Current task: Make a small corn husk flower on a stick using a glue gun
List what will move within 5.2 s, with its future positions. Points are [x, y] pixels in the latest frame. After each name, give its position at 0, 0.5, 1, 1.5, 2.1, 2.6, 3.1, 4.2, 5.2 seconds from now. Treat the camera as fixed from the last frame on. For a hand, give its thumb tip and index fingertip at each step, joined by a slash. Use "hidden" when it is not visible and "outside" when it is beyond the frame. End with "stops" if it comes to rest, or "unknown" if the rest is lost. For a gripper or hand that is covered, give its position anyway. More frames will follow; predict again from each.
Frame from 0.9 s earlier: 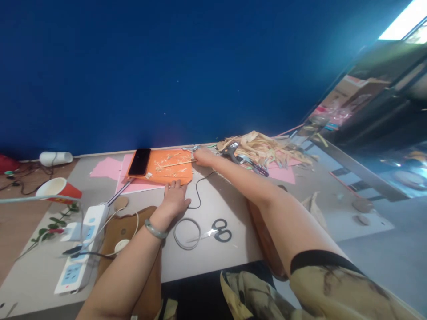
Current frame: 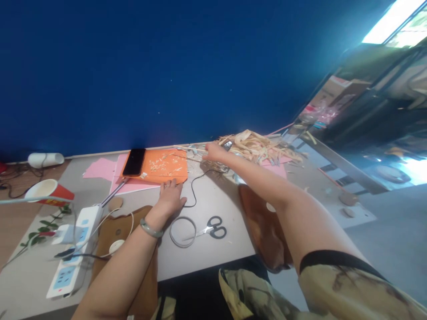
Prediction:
thin sticks with plastic wrapper: [191, 154] [189, 152] [186, 144] [180, 124] [183, 144] [188, 139] [198, 144] [154, 139] hidden
right hand: [203, 156]/[206, 151] [199, 161]/[203, 156] [201, 154]/[201, 150] [197, 138]/[197, 139] [197, 136]/[199, 136] [207, 144]/[209, 145] [217, 147]/[219, 146] [175, 140]/[176, 139] unknown

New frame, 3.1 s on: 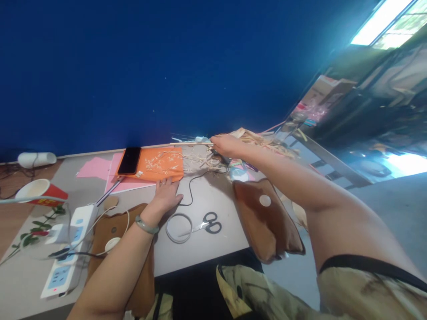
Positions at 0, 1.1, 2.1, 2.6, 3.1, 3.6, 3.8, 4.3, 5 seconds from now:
thin sticks with plastic wrapper: [193, 141] [149, 137] hidden [113, 153] [93, 160] [68, 169] [112, 142] [113, 143] [137, 153]
black smartphone: [129, 161] [129, 161] hidden [128, 168] [113, 175] [96, 182] stops
right hand: [212, 144]/[214, 144] [170, 138]/[171, 137] unknown

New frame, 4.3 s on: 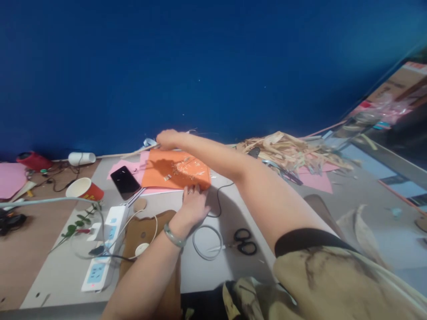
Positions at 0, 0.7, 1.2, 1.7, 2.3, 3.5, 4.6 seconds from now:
thin sticks with plastic wrapper: [145, 148] [165, 158] stops
right hand: [162, 150]/[161, 147] [215, 167]/[214, 166] [214, 171]/[216, 160] [208, 167]/[210, 164] [242, 181]/[241, 180] [224, 175]/[221, 168] [200, 164]/[201, 161]

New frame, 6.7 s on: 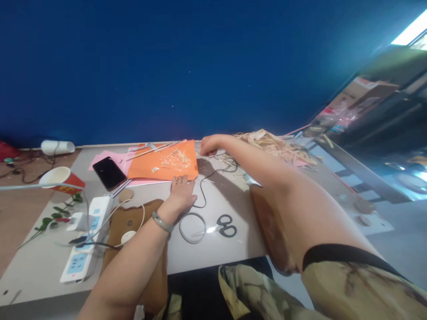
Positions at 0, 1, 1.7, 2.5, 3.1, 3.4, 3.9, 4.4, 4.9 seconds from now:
left hand: [196, 195]/[193, 184] [195, 196]/[193, 184] [195, 196]/[194, 184] [187, 183]/[186, 184] [183, 185]/[184, 186] [185, 186]/[185, 186] [191, 180]/[192, 174] [190, 189]/[190, 193] [192, 188]/[190, 190]
right hand: [202, 158]/[205, 155] [204, 161]/[204, 162] [195, 158]/[196, 159] [198, 179]/[199, 176] [193, 178]/[196, 176] [201, 168]/[201, 168] [208, 179]/[206, 182] [190, 161]/[190, 160] [190, 157]/[193, 158]

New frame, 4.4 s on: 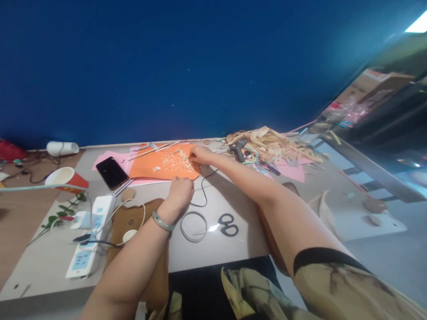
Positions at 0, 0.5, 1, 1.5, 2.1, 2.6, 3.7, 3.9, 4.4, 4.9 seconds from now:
right hand: [192, 160]/[192, 159] [191, 156]/[194, 157] [191, 158]/[189, 158] [189, 156]/[191, 157] [190, 159]/[189, 160] [190, 157]/[191, 156] [198, 163]/[195, 165] [197, 165]/[195, 167] [196, 168]/[195, 170] [201, 167]/[201, 168]

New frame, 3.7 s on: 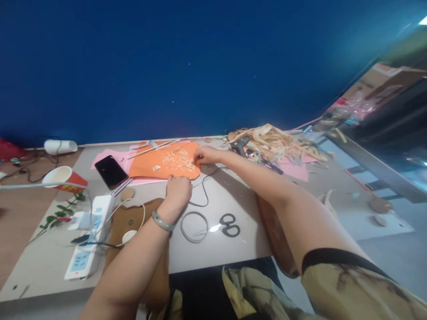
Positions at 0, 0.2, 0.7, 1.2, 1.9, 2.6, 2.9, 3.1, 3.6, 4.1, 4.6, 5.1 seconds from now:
left hand: [188, 183]/[188, 190] [188, 185]/[189, 186] stops
right hand: [199, 162]/[196, 164] [198, 164]/[195, 165] [197, 167]/[196, 169] [202, 166]/[202, 167] [196, 163]/[198, 165] [194, 163]/[193, 164] [189, 157]/[189, 158] [189, 157]/[190, 157] [186, 160]/[187, 159] unknown

